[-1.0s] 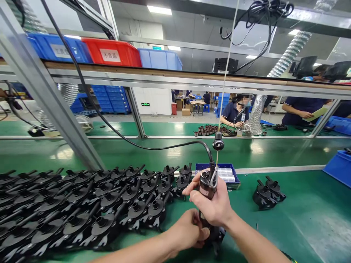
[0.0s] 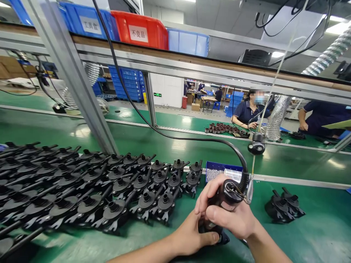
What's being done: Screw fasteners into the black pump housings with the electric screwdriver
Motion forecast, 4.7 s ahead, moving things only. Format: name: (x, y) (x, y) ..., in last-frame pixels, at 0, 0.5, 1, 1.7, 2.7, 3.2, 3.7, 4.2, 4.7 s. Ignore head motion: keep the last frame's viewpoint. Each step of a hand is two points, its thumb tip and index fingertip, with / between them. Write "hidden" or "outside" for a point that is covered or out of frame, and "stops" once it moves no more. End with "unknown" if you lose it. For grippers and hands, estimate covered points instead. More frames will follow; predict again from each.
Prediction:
black electric screwdriver: (224, 202) (221, 198) (221, 199) (251, 195) (234, 186) (232, 187) (242, 199) (232, 199) (231, 199)
black pump housing: (216, 234) (209, 228) (210, 228) (208, 220) stops
left hand: (220, 242)/(221, 208) (222, 243)/(222, 206) (222, 243)/(223, 206) (214, 231)/(207, 194) (214, 226)/(208, 197) (215, 228)/(209, 197) (212, 224)/(209, 196) (213, 225)/(209, 197) (214, 226)/(209, 197)
right hand: (204, 214)/(206, 201) (207, 188)/(210, 189) (205, 193)/(209, 191) (236, 185)/(242, 184) (217, 190)/(223, 184) (217, 180)/(223, 179) (228, 196)/(235, 191) (217, 208)/(223, 202) (214, 200)/(219, 196)

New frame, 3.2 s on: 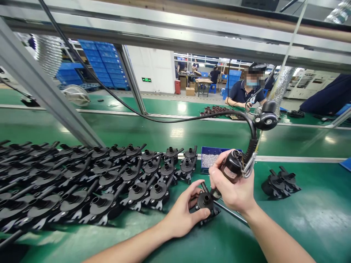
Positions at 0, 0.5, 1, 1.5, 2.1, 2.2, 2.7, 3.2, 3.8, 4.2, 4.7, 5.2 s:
black electric screwdriver: (228, 172) (239, 188) (226, 187) (225, 188) (225, 186) (236, 187) (216, 176) (219, 186) (217, 188) (219, 185) (224, 159) (225, 158)
black pump housing: (205, 205) (205, 205) (204, 204) (203, 205) (204, 206) (208, 211) (210, 216) (208, 221) (210, 221) (213, 221) (209, 212) (203, 206)
left hand: (211, 212)/(206, 182) (208, 209)/(206, 181) (209, 210)/(205, 182) (210, 211)/(205, 182) (212, 216)/(206, 185) (216, 225)/(208, 188) (219, 235)/(210, 198) (219, 239)/(207, 202) (219, 243)/(212, 199) (220, 243)/(213, 203) (210, 219)/(205, 189) (206, 207)/(201, 195)
right hand: (210, 167)/(216, 164) (221, 185)/(229, 179) (208, 199)/(216, 191) (206, 190)/(211, 185) (208, 175)/(213, 174) (222, 173)/(229, 170) (201, 169)/(207, 166) (202, 182)/(212, 181) (199, 179)/(207, 177) (201, 175)/(206, 175) (215, 161)/(223, 164) (219, 161)/(220, 154)

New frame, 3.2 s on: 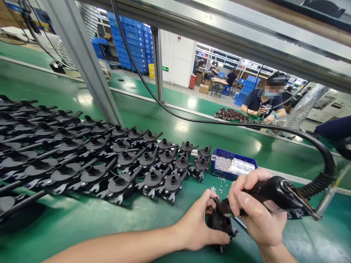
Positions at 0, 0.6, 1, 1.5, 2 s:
black electric screwdriver: (261, 199) (257, 200) (255, 196) (247, 168) (246, 166)
black pump housing: (220, 226) (222, 227) (224, 227) (219, 217) (215, 209)
left hand: (232, 248)/(219, 206) (233, 252)/(225, 205) (231, 252)/(225, 208) (222, 224)/(215, 192) (221, 212)/(212, 197)
right hand: (240, 189)/(249, 191) (235, 186)/(243, 185) (237, 182)/(239, 182) (237, 167)/(246, 172) (239, 168)/(241, 161)

